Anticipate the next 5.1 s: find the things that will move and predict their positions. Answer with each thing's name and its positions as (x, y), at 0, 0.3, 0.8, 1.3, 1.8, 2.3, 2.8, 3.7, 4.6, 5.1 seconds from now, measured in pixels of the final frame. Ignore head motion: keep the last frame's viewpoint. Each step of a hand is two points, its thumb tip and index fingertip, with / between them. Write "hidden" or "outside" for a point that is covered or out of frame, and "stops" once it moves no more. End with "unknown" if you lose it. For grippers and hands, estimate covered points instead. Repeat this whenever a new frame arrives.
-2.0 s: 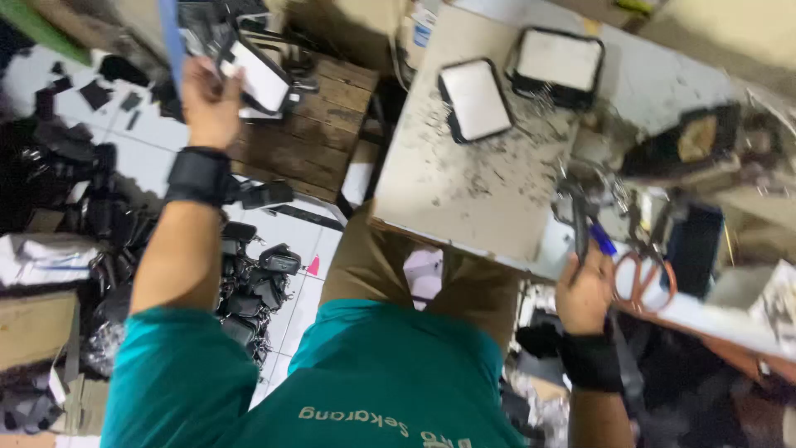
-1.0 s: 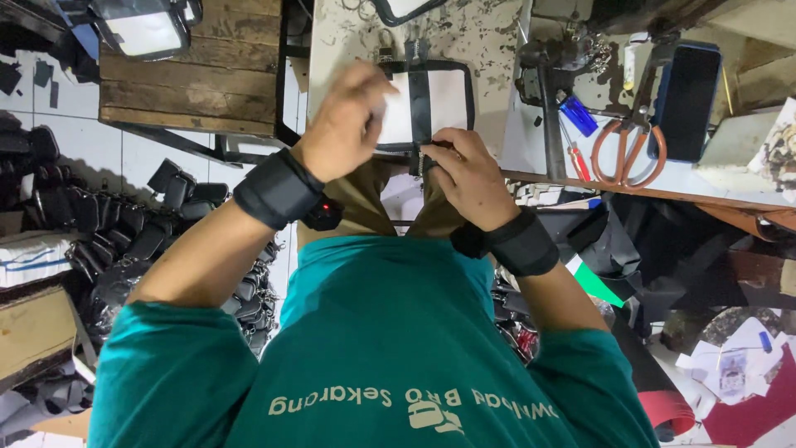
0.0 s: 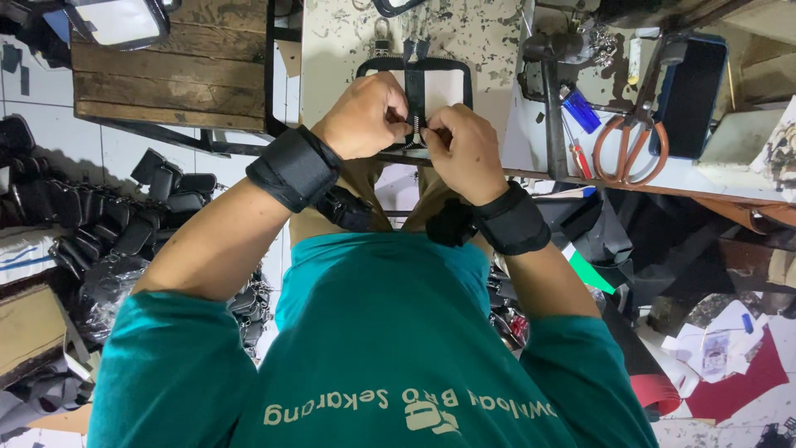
white-lined pouch body with black zipper edging: (414, 102) (414, 99) (414, 99) (417, 98) (418, 96) (414, 98) (418, 98) (419, 116) (420, 124) (413, 122)
left hand: (409, 129)/(404, 123) (410, 124)/(407, 117) (401, 123)/(392, 133) (403, 113)/(397, 109) (405, 145)/(412, 134) (405, 155)/(413, 132) (410, 60)/(401, 58) (408, 84)/(412, 89) (403, 137)/(398, 119) (381, 113)/(353, 82)
right hand: (427, 131)/(434, 134) (431, 130)/(435, 131) (425, 126)/(436, 131) (438, 120)/(438, 115) (440, 141)/(429, 137) (432, 141)/(429, 141) (440, 71)/(466, 78) (443, 88)/(450, 104) (435, 120)/(433, 112) (545, 122)/(568, 94)

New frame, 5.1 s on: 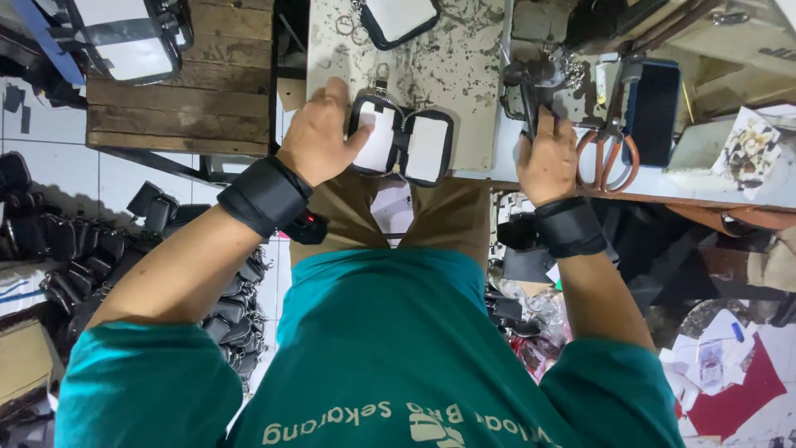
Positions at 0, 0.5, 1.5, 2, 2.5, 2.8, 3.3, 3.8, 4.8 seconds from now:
white-lined pouch body with black zipper edging: (400, 141) (414, 130) (416, 130) (415, 132) (413, 127) (413, 128) (413, 129) (412, 128) (414, 117)
dark metal hammer: (530, 112) (455, 130) (432, 118) (440, 127) (434, 150) (442, 154) (445, 161) (435, 151) (529, 113)
left hand: (370, 134)/(343, 107) (390, 133)/(366, 105) (386, 130)/(366, 105) (384, 132)/(363, 107) (386, 126)/(366, 99) (385, 128)/(365, 100) (384, 129)/(364, 102) (383, 130)/(364, 101) (389, 132)/(358, 83)
right hand: (523, 139)/(542, 113) (471, 154)/(468, 126) (445, 152)/(446, 112) (457, 154)/(455, 116) (450, 181)/(449, 143) (459, 185)/(459, 147) (460, 190)/(459, 156) (452, 184)/(452, 144) (522, 142)/(524, 105)

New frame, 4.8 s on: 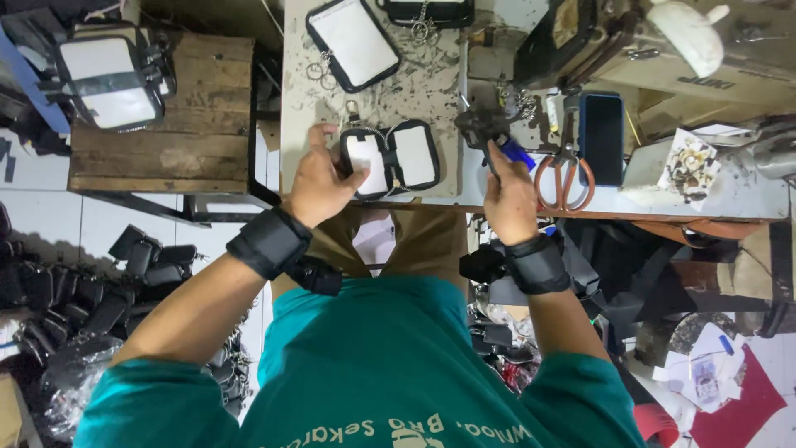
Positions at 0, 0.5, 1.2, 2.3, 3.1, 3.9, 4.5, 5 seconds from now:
white-lined pouch body with black zipper edging: (389, 159) (383, 170) (381, 176) (381, 176) (381, 176) (381, 176) (375, 175) (389, 143)
dark metal hammer: (491, 149) (488, 146) hidden hidden hidden hidden (506, 171) (506, 171)
black cover panel with white backing and key ring: (352, 44) (352, 44) (352, 48) (398, 124) (418, 135) (409, 154) (468, 161) (414, 202)
left hand: (368, 174)/(337, 133) (362, 120)/(353, 89) (332, 76)/(357, 67) (368, 88)/(382, 70) (390, 166)/(395, 165) (377, 154)/(381, 148) (347, 169)/(328, 159) (356, 137)/(338, 102)
right hand: (491, 174)/(489, 142) (490, 174)/(490, 144) (430, 127)/(393, 104) (413, 116)/(415, 88) (449, 136)/(463, 148) (463, 167)/(500, 99) (488, 147)/(500, 142) (460, 164)/(459, 175)

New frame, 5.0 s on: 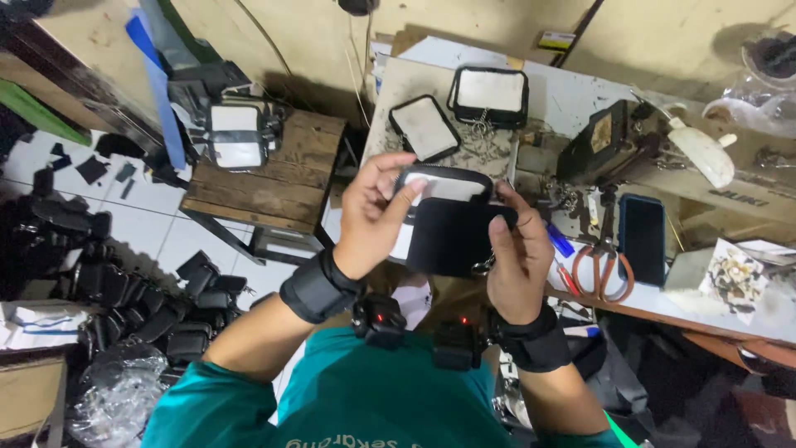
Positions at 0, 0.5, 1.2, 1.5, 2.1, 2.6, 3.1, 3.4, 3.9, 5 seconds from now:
white-lined pouch body with black zipper edging: (443, 193) (452, 216) (452, 222) (450, 221) (450, 224) (448, 224) (437, 218) (433, 225) (430, 226) (426, 230)
black cover panel with white backing and key ring: (458, 238) (453, 236) (452, 238) (449, 237) (448, 239) (447, 240) (434, 234) (430, 235) (427, 236) (423, 239)
left hand: (417, 185)/(410, 156) (405, 188)/(424, 166) (406, 192)/(428, 174) (405, 190)/(430, 175) (409, 194)/(422, 170) (414, 198)/(423, 169) (392, 192)/(404, 170) (384, 191)/(395, 171) (380, 195)/(388, 176) (375, 198)/(383, 182)
right hand: (499, 217)/(498, 226) (494, 218)/(492, 217) (491, 216)/(491, 210) (485, 221)/(487, 213) (482, 219)/(482, 211) (483, 211)/(483, 200) (484, 211)/(485, 204) (480, 211)/(486, 209) (479, 209)/(485, 215) (476, 207)/(497, 205)

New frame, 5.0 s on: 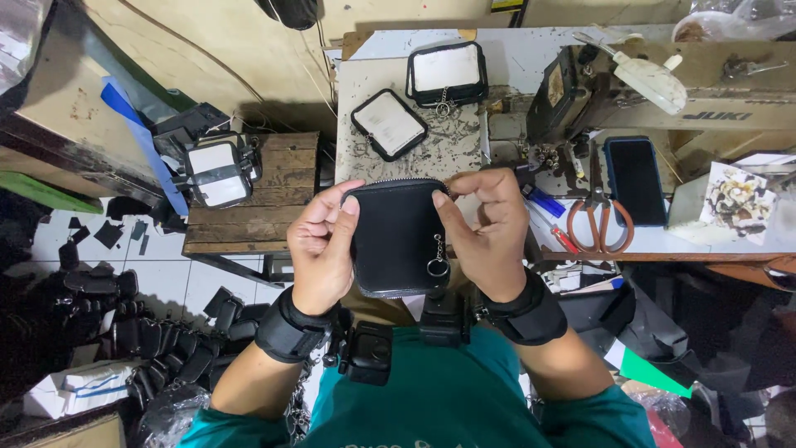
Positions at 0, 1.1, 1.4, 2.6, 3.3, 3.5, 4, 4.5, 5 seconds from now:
white-lined pouch body with black zipper edging: (397, 228) (410, 237) (407, 231) (395, 248) (407, 218) stops
dark metal hammer: (513, 205) (513, 205) (513, 205) (513, 205) (513, 205) (513, 205) (499, 197) (412, 190) (399, 193)
black cover panel with white backing and key ring: (397, 238) (410, 242) (407, 234) (396, 250) (407, 217) stops
left hand: (345, 205)/(350, 188) (398, 198)/(391, 179) (393, 209)/(344, 221) (392, 202)/(397, 193) (398, 217)/(358, 190) (396, 210)/(356, 185) (384, 212)/(382, 184) (386, 213)/(386, 186) (391, 216)/(385, 188)
right hand: (441, 196)/(460, 189) (433, 206)/(452, 218) (429, 208)/(451, 202) (439, 213)/(439, 208) (447, 218)/(458, 224) (448, 217)/(458, 222) (514, 214)/(521, 195) (453, 213)/(444, 185) (431, 206)/(428, 186)

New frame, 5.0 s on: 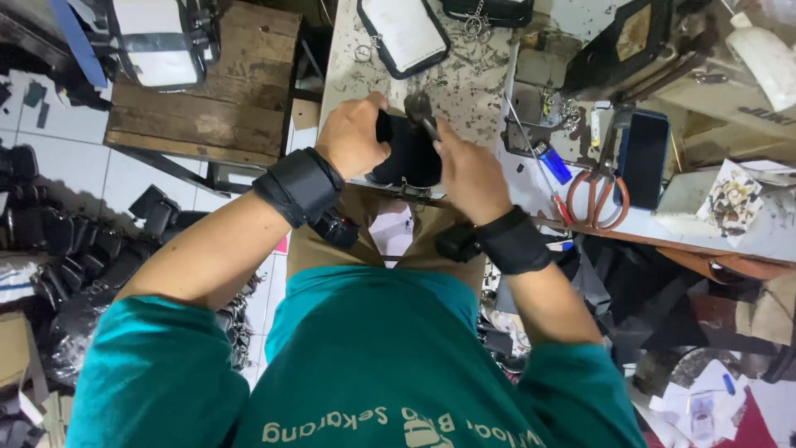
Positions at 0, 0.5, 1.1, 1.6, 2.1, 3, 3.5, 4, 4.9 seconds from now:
dark metal hammer: (430, 127) (445, 131) (456, 133) (457, 173) (457, 187) (430, 186) (441, 149) (433, 130) (475, 138)
right hand: (440, 144)/(438, 118) (457, 153)/(456, 126) (460, 152)/(465, 122) (460, 193)/(463, 162) (462, 208)/(464, 176) (440, 210)/(439, 174) (447, 172)/(451, 136) (441, 144)/(441, 120) (485, 155)/(480, 129)

